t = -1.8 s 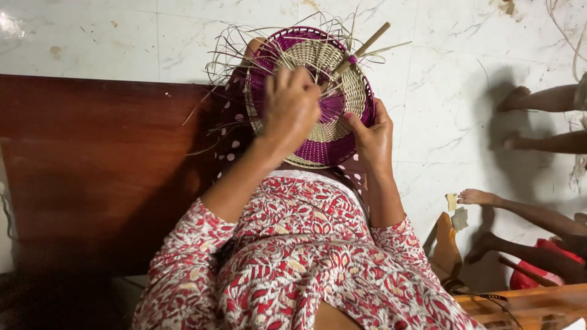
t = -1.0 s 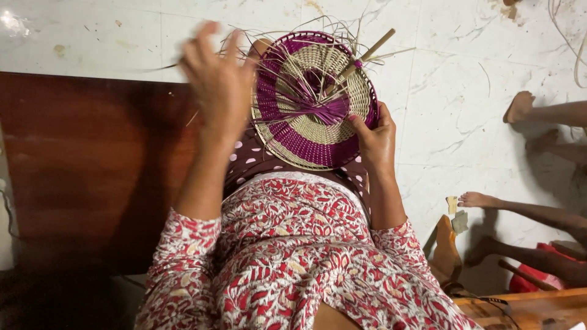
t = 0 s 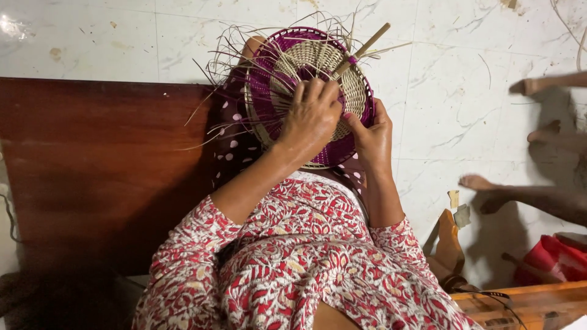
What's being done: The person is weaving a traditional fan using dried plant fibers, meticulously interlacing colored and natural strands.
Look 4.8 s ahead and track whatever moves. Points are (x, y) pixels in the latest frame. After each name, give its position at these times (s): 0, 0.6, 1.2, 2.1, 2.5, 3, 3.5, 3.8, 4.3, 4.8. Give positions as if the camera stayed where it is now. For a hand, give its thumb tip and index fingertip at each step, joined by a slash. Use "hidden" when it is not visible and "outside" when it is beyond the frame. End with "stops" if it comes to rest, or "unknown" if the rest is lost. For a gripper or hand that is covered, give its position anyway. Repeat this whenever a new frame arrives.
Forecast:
left hand: (332, 107)/(332, 116) (231, 60)/(226, 59) (326, 113)/(329, 118) (247, 58)/(245, 58) (325, 122)/(324, 123) (329, 114)/(326, 118) (331, 110)/(332, 115) (327, 107)/(328, 111) (262, 101)/(262, 102) (325, 119)/(327, 117)

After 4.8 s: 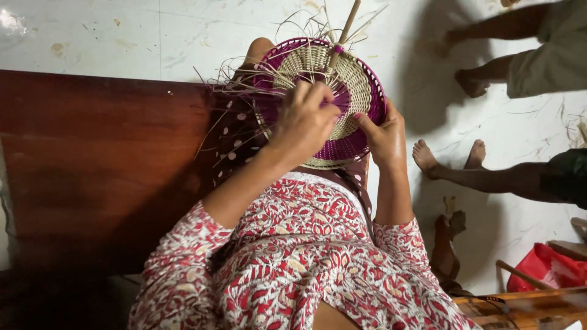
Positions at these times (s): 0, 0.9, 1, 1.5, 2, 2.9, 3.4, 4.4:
left hand: (331, 120)/(333, 119) (276, 94)/(273, 96) (257, 84)/(252, 87) (326, 120)/(334, 120) (336, 117)/(334, 116) (331, 112)/(331, 112) (304, 116)/(299, 116) (334, 111)/(334, 111)
right hand: (347, 115)/(361, 102) (353, 114)/(361, 102) (354, 114)/(362, 102) (347, 117)/(363, 103) (351, 115)/(364, 101) (377, 102)/(368, 108) (380, 101)/(370, 109) (384, 101)/(371, 111)

